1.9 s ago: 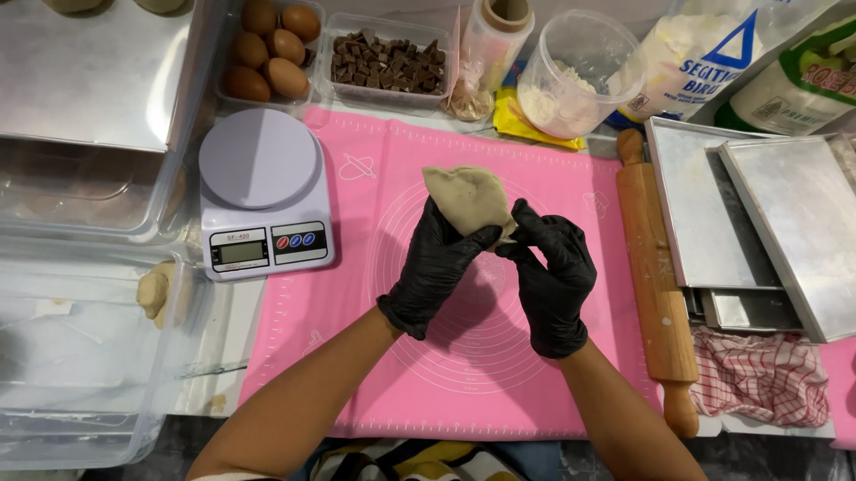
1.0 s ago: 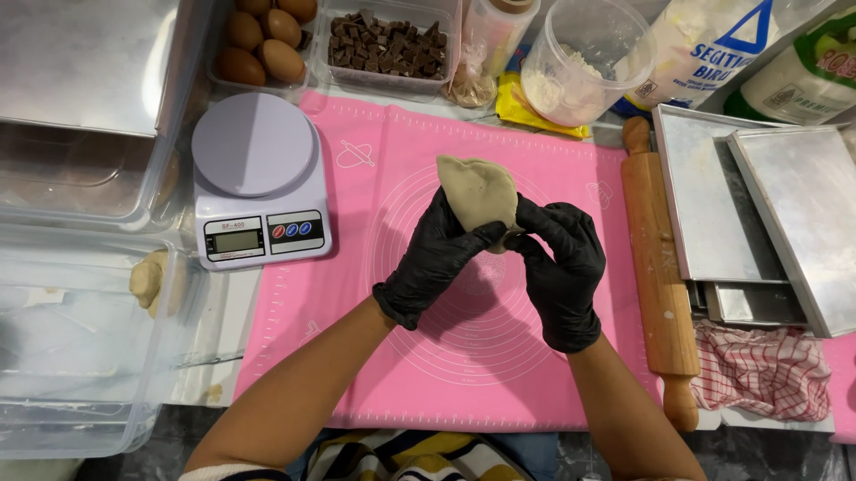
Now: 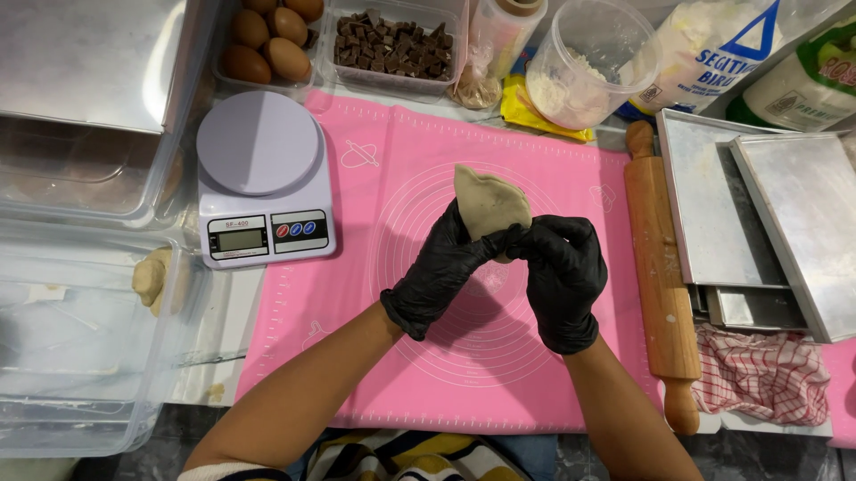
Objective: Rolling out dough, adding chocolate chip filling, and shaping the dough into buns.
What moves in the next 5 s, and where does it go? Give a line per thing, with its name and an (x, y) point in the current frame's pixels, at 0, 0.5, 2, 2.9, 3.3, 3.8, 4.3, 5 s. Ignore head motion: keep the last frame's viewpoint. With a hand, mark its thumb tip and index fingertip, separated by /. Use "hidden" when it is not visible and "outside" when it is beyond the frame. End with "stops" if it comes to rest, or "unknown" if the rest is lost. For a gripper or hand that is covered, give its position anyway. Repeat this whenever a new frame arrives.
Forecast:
pale filled dough bun: (491, 207) (491, 210) (491, 222) (494, 228) (491, 231) (492, 232) (496, 235) (500, 245)
right hand: (519, 231)/(521, 233) (510, 240)/(523, 233) (504, 242)/(518, 230) (500, 244)/(527, 223) (503, 242)/(521, 234) (503, 245)/(523, 235) (510, 240)/(520, 233) (508, 234)/(520, 221)

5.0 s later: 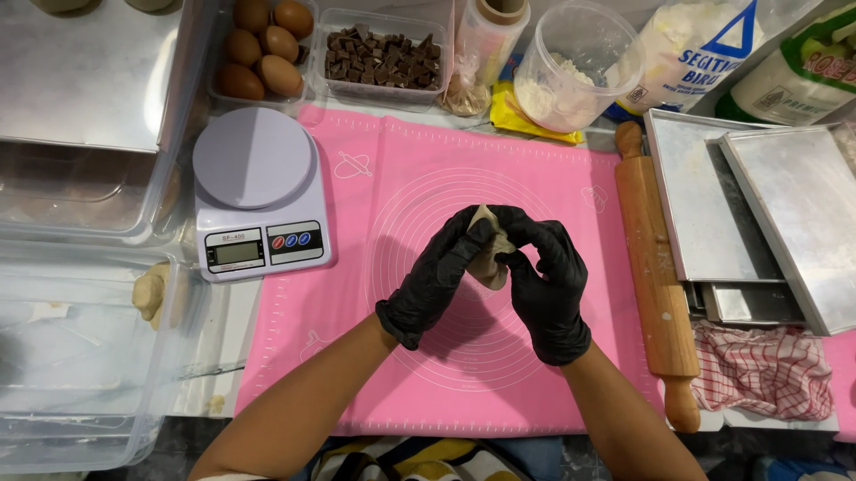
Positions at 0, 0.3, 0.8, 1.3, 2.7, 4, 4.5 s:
pale filled dough bun: (490, 249) (490, 253) (493, 252) (490, 259) (488, 220) (489, 242) (494, 235)
left hand: (504, 226)/(510, 204) (493, 219)/(506, 202) (512, 235)/(506, 212) (505, 234)/(504, 220) (488, 211)/(479, 176) (494, 231)/(494, 204) (487, 216)/(473, 179)
right hand: (498, 237)/(509, 224) (502, 240)/(503, 229) (503, 237)/(508, 218) (498, 241)/(509, 223) (516, 221)/(521, 204) (498, 234)/(505, 219) (502, 217)/(504, 194)

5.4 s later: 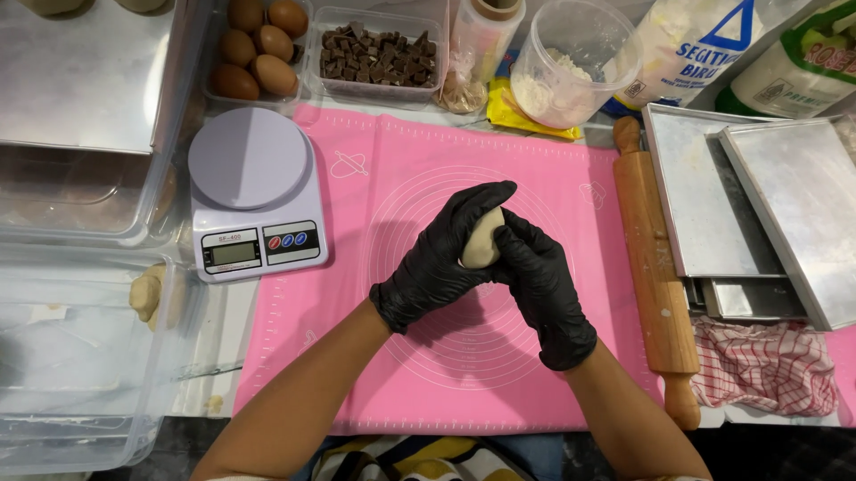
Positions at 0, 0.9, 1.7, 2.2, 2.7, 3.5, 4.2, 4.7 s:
pale filled dough bun: (483, 238) (491, 222) (467, 256) (451, 268) (466, 253) (472, 257) (482, 254) (474, 248)
left hand: (511, 256)/(494, 182) (512, 250)/(484, 169) (469, 233)/(469, 211) (416, 203)/(429, 174) (415, 194)/(425, 171) (421, 187)/(426, 168) (452, 195)/(455, 188) (498, 233)/(498, 227)
right hand: (494, 226)/(491, 210) (497, 211)/(503, 196) (468, 241)/(468, 226) (434, 278)/(424, 244) (435, 274)/(433, 230) (449, 259)/(441, 233) (461, 260)/(467, 218) (452, 237)/(458, 202)

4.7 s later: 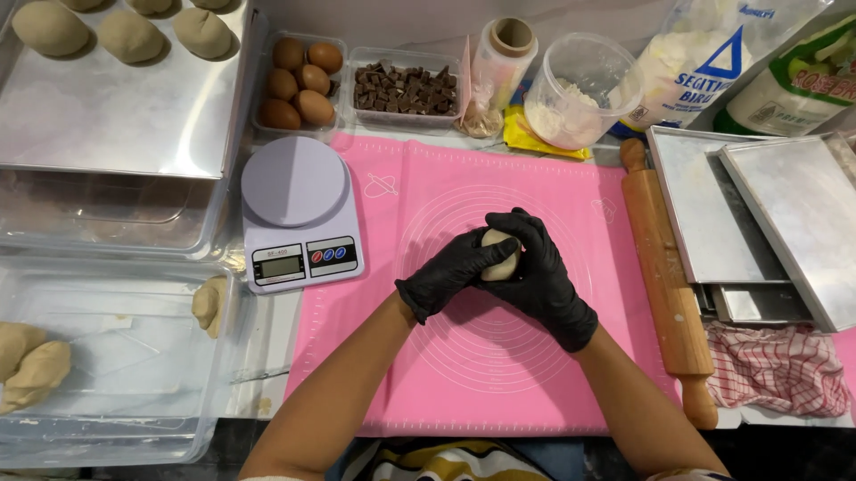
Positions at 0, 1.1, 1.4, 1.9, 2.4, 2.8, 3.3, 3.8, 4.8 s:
pale filled dough bun: (499, 255) hidden hidden hidden (493, 271) (493, 249) (498, 249) (491, 231) (498, 241)
left hand: (520, 241)/(518, 237) (445, 196)/(434, 174) (451, 201)/(447, 182) (461, 212)/(464, 186) (460, 208)/(461, 182) (503, 223)/(512, 223) (513, 241)/(509, 225) (503, 221)/(493, 192) (528, 236)/(513, 223)
right hand: (479, 245)/(485, 214) (466, 262)/(454, 238) (466, 258)/(457, 234) (467, 258)/(455, 234) (472, 306)/(470, 235) (463, 291)/(479, 206) (474, 249)/(475, 210) (478, 260)/(497, 188) (468, 271)/(491, 207)

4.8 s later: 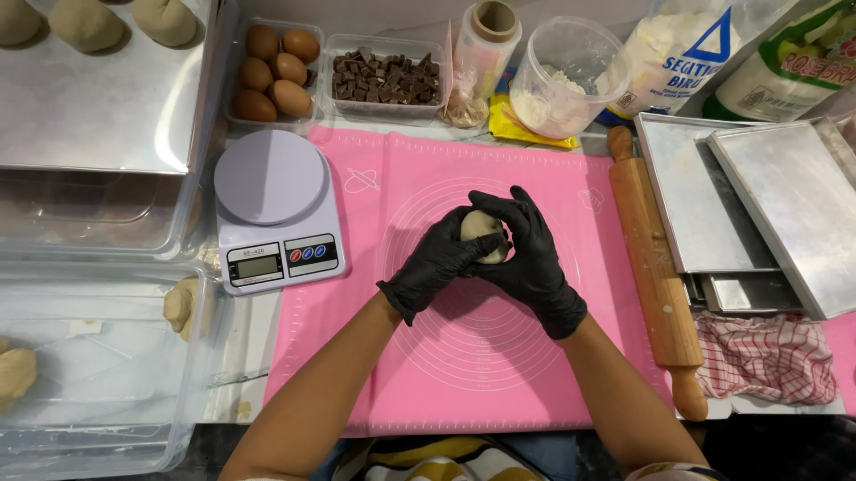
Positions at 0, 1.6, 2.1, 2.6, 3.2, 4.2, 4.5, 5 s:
pale filled dough bun: (484, 237) (500, 284) hidden hidden (492, 287) (463, 274) (477, 272) (456, 275)
left hand: (515, 231)/(500, 218) (516, 306)/(529, 250) (531, 285)/(551, 249) (532, 271)/(543, 225) (497, 316)/(511, 263) (413, 207)/(424, 180) stops
right hand: (453, 268)/(476, 202) (583, 202)/(555, 171) (667, 190)/(625, 152) (669, 189)/(613, 152) (647, 191)/(595, 160) (441, 270)/(432, 250) (460, 274)/(449, 227) (449, 303)/(445, 242)

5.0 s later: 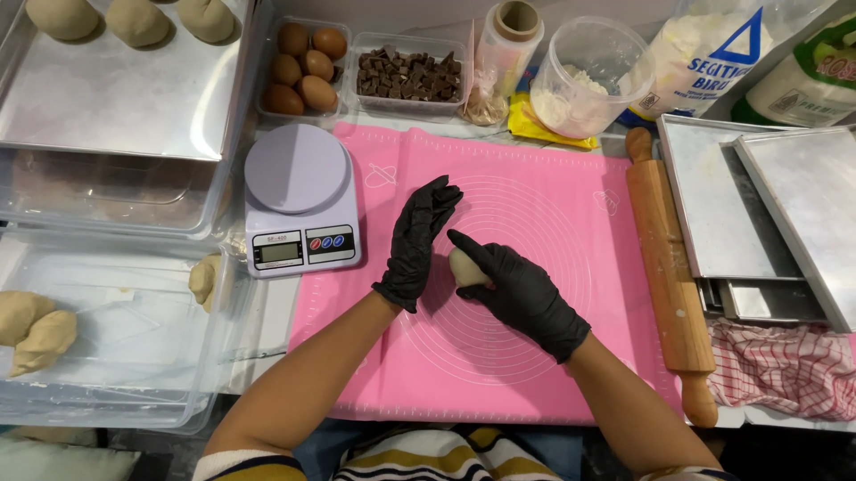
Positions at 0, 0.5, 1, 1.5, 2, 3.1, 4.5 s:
pale filled dough bun: (469, 269) (479, 268) (487, 258) (488, 260) (483, 233) (476, 236) hidden
left hand: (427, 200)/(442, 177) (455, 208)/(468, 190) (479, 244)/(482, 217) (497, 278)/(484, 208) (491, 232)/(493, 202) (514, 206)/(490, 189) (513, 282)/(511, 256)
right hand: (462, 295)/(460, 236) (477, 289)/(478, 212) (511, 217)/(500, 183) (483, 273)/(477, 228) (485, 244)/(508, 189) (486, 238)/(493, 231) (568, 186)/(535, 195)

